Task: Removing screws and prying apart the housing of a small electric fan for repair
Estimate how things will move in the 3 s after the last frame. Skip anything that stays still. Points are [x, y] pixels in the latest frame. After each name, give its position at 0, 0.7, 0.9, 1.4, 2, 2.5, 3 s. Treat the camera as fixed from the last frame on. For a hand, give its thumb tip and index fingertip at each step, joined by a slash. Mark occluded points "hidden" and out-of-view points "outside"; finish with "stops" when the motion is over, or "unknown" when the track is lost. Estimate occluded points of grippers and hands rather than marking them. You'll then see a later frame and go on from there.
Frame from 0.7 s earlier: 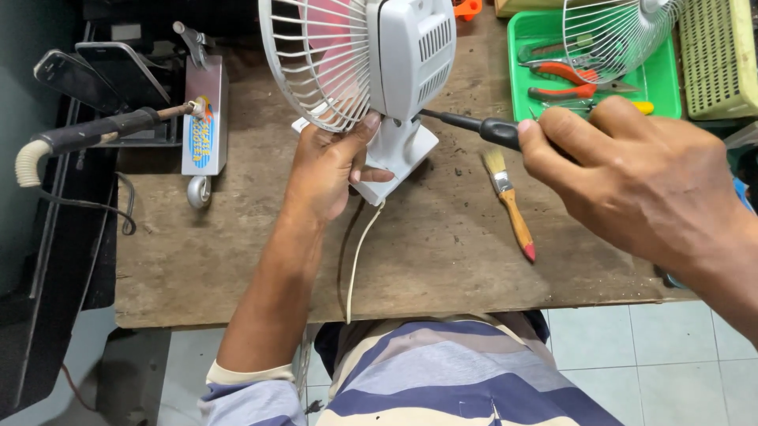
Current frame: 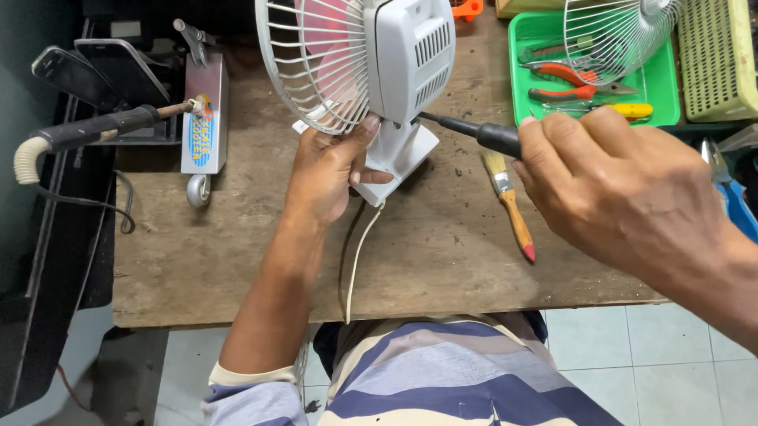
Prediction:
small white electric fan: [367, 77] [332, 95] [327, 96] [319, 85] [361, 88] [355, 82] [378, 111]
black screwdriver: [500, 138] [469, 171] [463, 178] [467, 195] [489, 193] [566, 187] [620, 190]
left hand: [377, 122]/[377, 101] [354, 160]/[355, 151] [354, 175]/[346, 155] [375, 130]/[448, 76] [346, 150]/[392, 77] [334, 155]/[386, 61] [372, 189]/[407, 74]
right hand: [519, 146]/[552, 153] [529, 178]/[486, 184] [507, 199]/[476, 195] [498, 228]/[488, 191] [507, 232]/[514, 187] [567, 213]/[613, 168] [696, 205]/[676, 185]

